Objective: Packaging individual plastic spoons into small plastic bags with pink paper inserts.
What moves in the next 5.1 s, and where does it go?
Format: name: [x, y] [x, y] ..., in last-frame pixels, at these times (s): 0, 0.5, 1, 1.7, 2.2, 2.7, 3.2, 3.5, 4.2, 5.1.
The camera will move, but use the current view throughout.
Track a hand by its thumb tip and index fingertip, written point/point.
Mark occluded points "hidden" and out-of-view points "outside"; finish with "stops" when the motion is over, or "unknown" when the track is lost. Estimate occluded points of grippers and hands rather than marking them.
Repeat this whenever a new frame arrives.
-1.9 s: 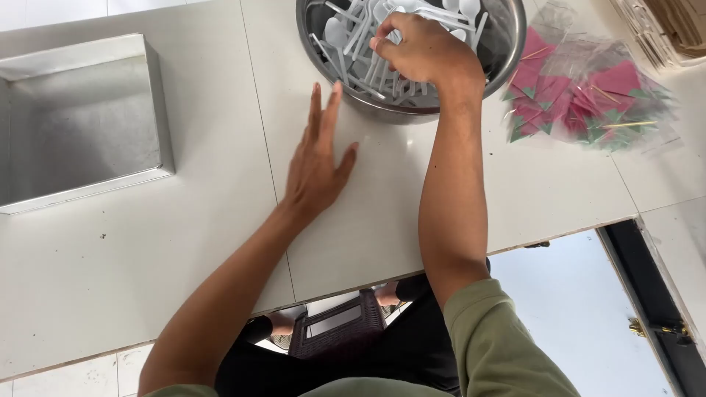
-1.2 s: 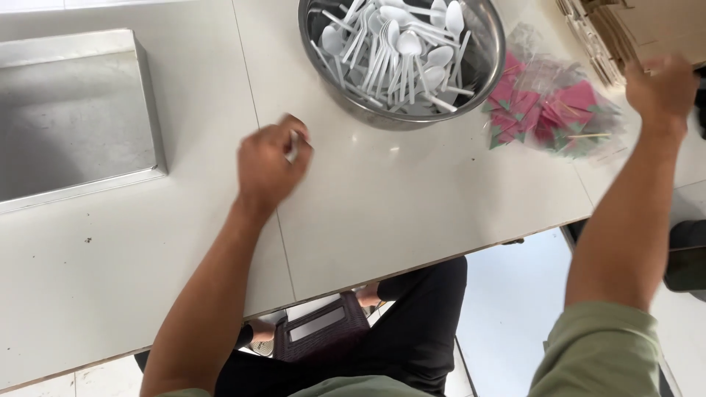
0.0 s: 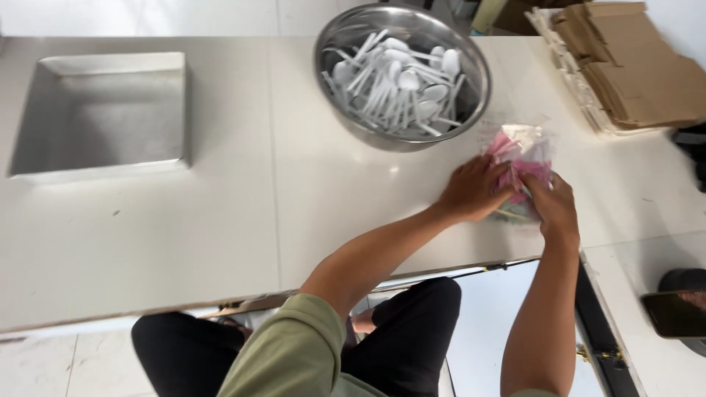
pile of clear bags with pink inserts: [518, 171] [341, 262] [257, 124] [255, 83] [230, 84] [232, 88] [237, 97] [243, 97] [240, 92] [168, 67]
square metal tray: [107, 116] [107, 116] [107, 116] [107, 116] [107, 89] [122, 92] [141, 88] stops
clear bag with pink insert: hidden hidden hidden hidden hidden hidden hidden [271, 95] [275, 53] [258, 56]
left hand: [512, 188]/[510, 166] [346, 297]/[341, 250] [277, 156]/[270, 141] [256, 91]/[252, 59] [189, 117]/[173, 90] [194, 120]/[192, 97] [212, 90]/[210, 90] [240, 98]/[246, 88] [224, 101]/[240, 84] [237, 2]/[251, 7]
right hand: [524, 175]/[522, 177] [355, 261]/[385, 238] [272, 130]/[292, 122] [286, 89]/[296, 69] [285, 84]/[281, 69] [285, 86]/[279, 73] [288, 97]/[276, 89] [291, 97]/[282, 88] [301, 53]/[282, 39] [275, 53]/[268, 39]

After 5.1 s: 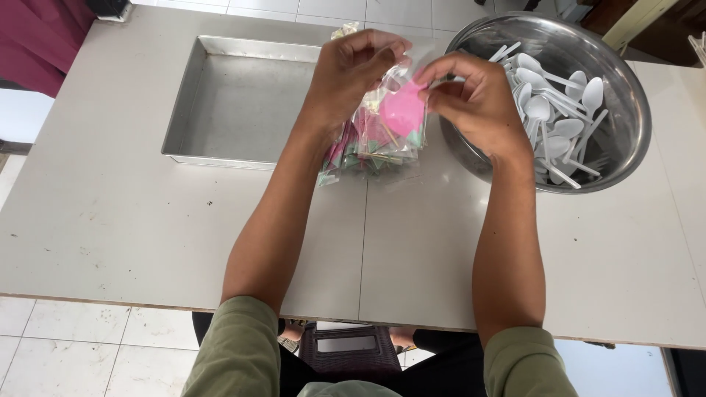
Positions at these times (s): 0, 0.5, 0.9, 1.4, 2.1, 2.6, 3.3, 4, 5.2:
clear bag with pink insert: [404, 101] [416, 39] [400, 60] [420, 139] [396, 103] [408, 101] [419, 90] [415, 30] [368, 27]
left hand: [403, 48]/[411, 50] [407, 52]/[406, 60] [404, 64]/[396, 65] [426, 114]/[434, 44] [410, 83]/[396, 84] [429, 99]/[411, 92] [401, 92]/[413, 96] [387, 40]/outside [323, 8]/[316, 9]
right hand: [419, 98]/[419, 85] [459, 41]/[465, 40] [429, 61]/[442, 28] [458, 62]/[470, 74] [460, 61]/[446, 50] [431, 75]/[443, 52] [438, 81]/[443, 67] [431, 79]/[423, 51] [547, 85]/[536, 87]

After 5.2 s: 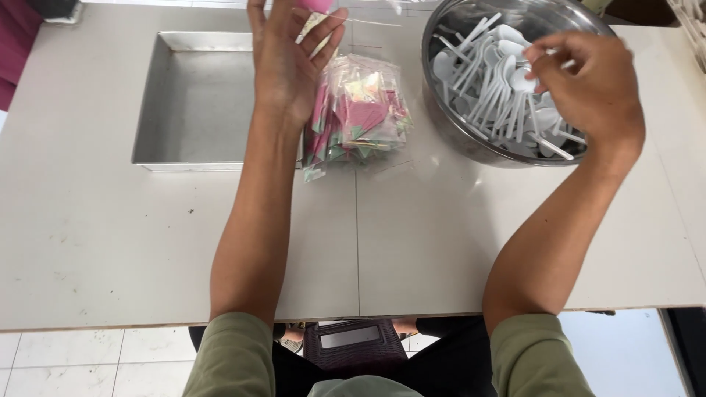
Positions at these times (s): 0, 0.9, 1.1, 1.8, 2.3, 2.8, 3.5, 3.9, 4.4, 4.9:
clear bag with pink insert: [342, 7] [339, 5] [340, 4] [340, 5] [349, 10] [365, 15] [388, 24] [389, 20] [414, 9] [418, 14]
white plastic spoon: hidden hidden hidden [584, 43] [540, 19] [560, 6] [451, 16] [416, 20] [428, 12] [433, 17]
left hand: outside outside outside outside outside/[317, 4] [319, 3]/[334, 12] [347, 8]/[359, 15] [340, 3]/[355, 10] [370, 29]/[361, 25] [372, 25]/[360, 35]
right hand: [536, 55]/[524, 58] [536, 110]/[541, 112] [533, 106]/[546, 104] [578, 87]/[579, 82] [536, 17]/outside outside outside outside outside/[497, 55] [489, 11]/[491, 22]

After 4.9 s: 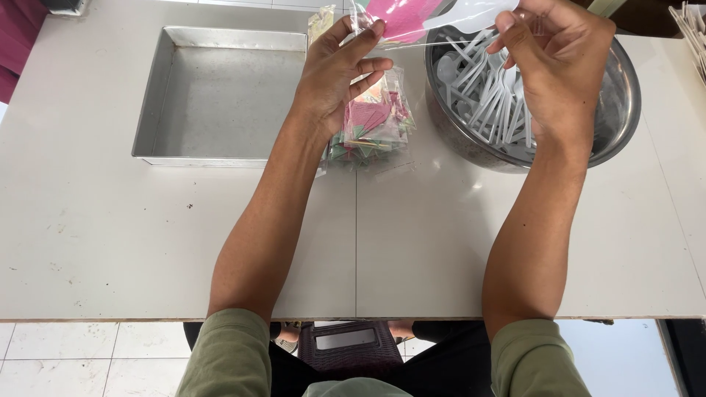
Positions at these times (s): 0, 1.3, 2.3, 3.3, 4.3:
clear bag with pink insert: [428, 15] [441, 81] [266, 108] [273, 125] [273, 125]
clear bag with pink insert: hidden hidden hidden [317, 87] [430, 57]
white plastic spoon: [443, 19] [457, 68] [270, 92] hidden hidden
left hand: [382, 26]/[369, 34] [444, 81]/[441, 75] [266, 94]/[262, 74] [331, 78]/[313, 92] [394, 67]/[392, 81]
right hand: [500, 15]/[500, 26] [470, 18]/[487, 41] [502, 15]/outside [504, 25]/[497, 9] [485, 19]/outside

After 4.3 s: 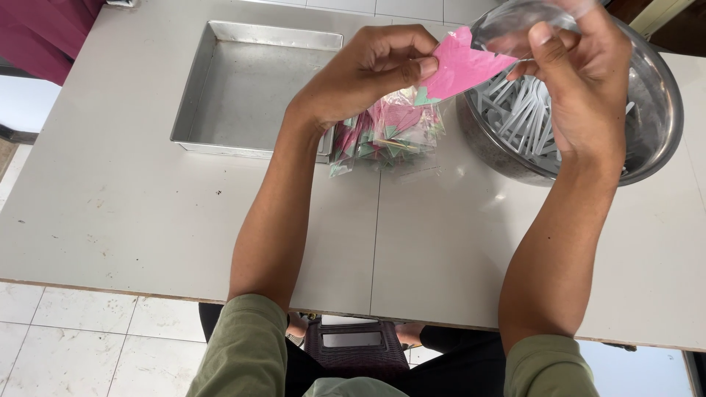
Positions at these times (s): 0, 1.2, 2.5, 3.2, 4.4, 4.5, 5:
clear bag with pink insert: [472, 60] [431, 74] [466, 48] [474, 21] [461, 16] stops
left hand: [436, 66]/[433, 80] [458, 47]/[447, 48] [421, 43]/[415, 41] [421, 4]/outside [409, 1]/outside outside outside
right hand: [532, 24]/outside [505, 39]/[505, 37] [519, 49]/[498, 42] [466, 84]/[450, 18] [478, 69]/[466, 34] [479, 66]/[470, 36] [486, 61]/[471, 30]

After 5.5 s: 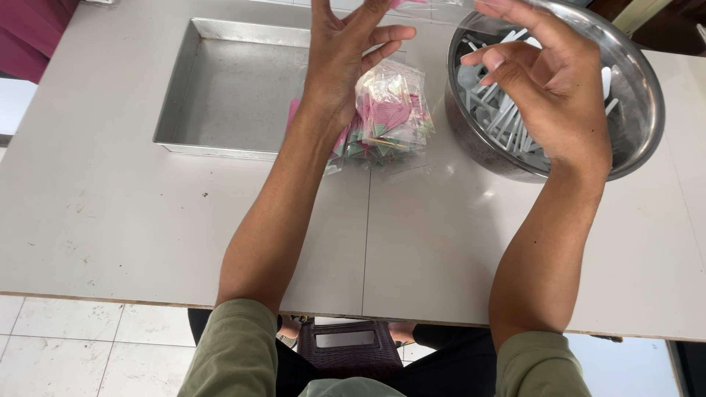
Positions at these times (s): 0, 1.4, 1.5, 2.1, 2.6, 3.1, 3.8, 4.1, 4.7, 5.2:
clear bag with pink insert: [441, 7] [438, 10] [437, 9] [438, 8] [433, 5] [427, 1] [433, 4] [432, 7] [451, 5] [467, 11]
white plastic spoon: hidden [591, 35] [577, 37] [617, 28] [606, 38] [620, 8] [495, 9] [438, 18] [457, 7] [478, 7]
left hand: outside outside outside outside outside outside outside/[378, 0] outside/[373, 4] outside [406, 4]/outside
right hand: [494, 54]/[484, 8] [578, 57]/[616, 21] [559, 50]/outside outside/[599, 18] [632, 2]/outside [701, 2]/[667, 41] [547, 3]/outside [481, 44]/outside [520, 7]/[493, 32] outside/[545, 67]

